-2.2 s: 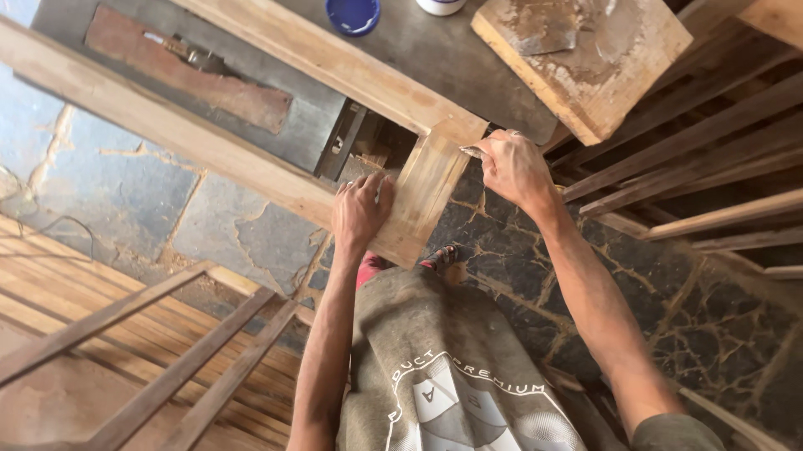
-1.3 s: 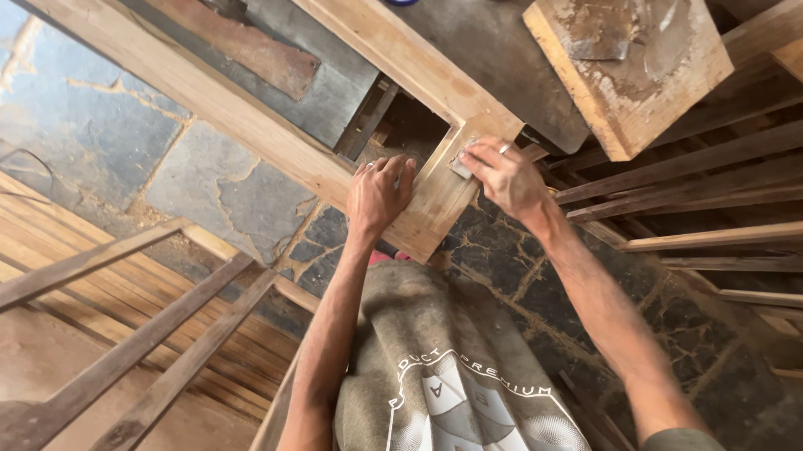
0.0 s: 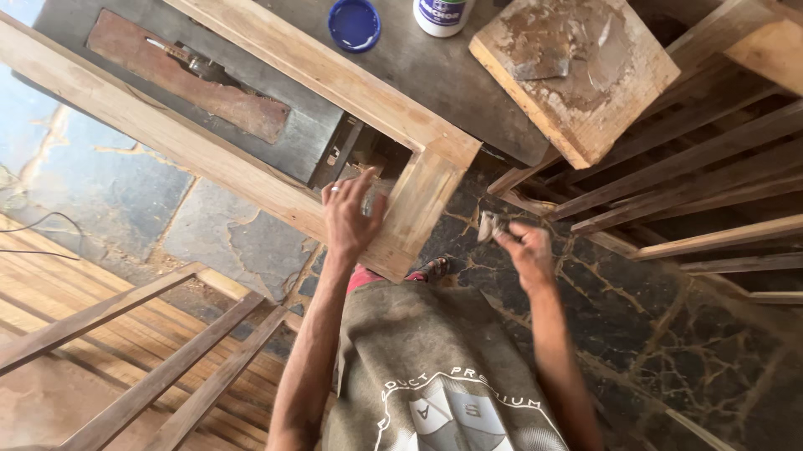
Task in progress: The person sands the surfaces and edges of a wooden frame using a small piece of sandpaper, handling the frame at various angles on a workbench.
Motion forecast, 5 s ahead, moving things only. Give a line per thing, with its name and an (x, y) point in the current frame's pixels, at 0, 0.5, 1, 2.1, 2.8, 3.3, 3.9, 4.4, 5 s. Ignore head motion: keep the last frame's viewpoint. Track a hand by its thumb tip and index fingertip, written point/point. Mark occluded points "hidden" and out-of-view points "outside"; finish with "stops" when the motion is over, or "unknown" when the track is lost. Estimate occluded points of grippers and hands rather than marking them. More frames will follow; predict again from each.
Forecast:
small folded piece of sandpaper: (488, 227) (499, 217) (446, 185) (164, 202) outside outside outside outside outside
left hand: (388, 193)/(374, 168) (396, 214)/(360, 185) (368, 215)/(338, 189) (95, 261)/(60, 259) outside outside outside outside outside
right hand: (497, 239)/(494, 237) (513, 223)/(507, 212) (453, 184)/(455, 186) (170, 203)/(172, 212) outside outside outside outside outside

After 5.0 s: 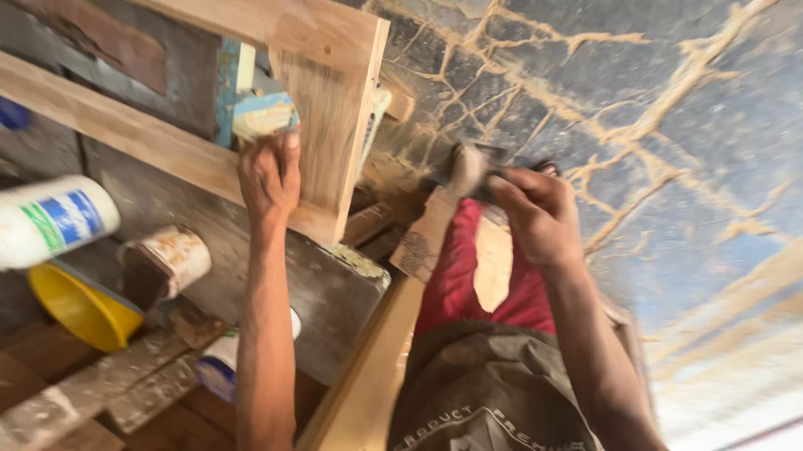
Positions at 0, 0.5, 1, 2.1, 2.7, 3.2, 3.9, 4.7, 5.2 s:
small folded piece of sandpaper: (472, 172) (363, 74) (380, 63) (392, 121) (367, 143) (352, 207) (348, 212) (388, 192) (346, 219)
left hand: (288, 141)/(291, 135) (288, 136)/(285, 167) (290, 134)/(284, 169) (287, 136)/(276, 173) (293, 134)/(283, 163) (295, 132)/(287, 168) (295, 132)/(288, 165) (294, 130)/(290, 155) (291, 133)/(281, 170)
right hand: (495, 187)/(490, 197) (354, 112)/(363, 76) (396, 91)/(388, 61) (406, 132)/(401, 111) (391, 171)/(372, 135) (358, 223)/(359, 203) (362, 228)/(349, 202) (381, 215)/(381, 207) (349, 244)/(352, 212)

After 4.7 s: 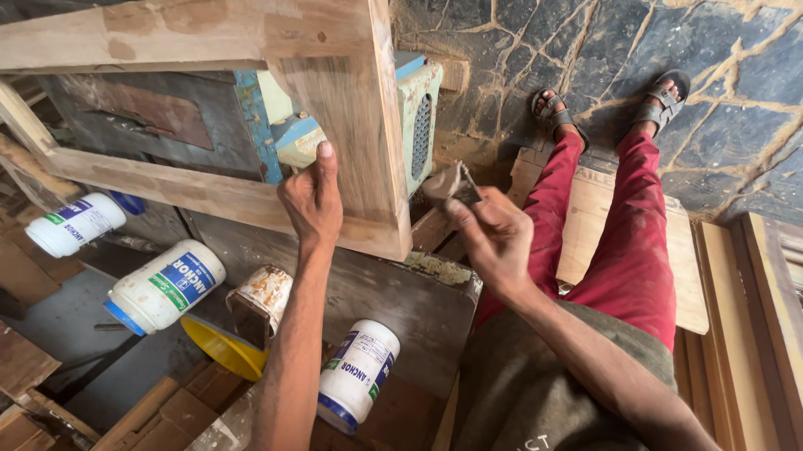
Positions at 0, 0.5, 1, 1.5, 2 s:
small folded piece of sandpaper: (450, 187) (411, 230) (442, 205) (410, 226) (430, 242)
left hand: (325, 150)/(334, 176) (323, 154)/(331, 195) (319, 152)/(334, 183) stops
right hand: (449, 216)/(447, 206) (422, 258)/(414, 222) (461, 228)/(449, 196) (440, 237)/(412, 205) (449, 259)/(436, 254)

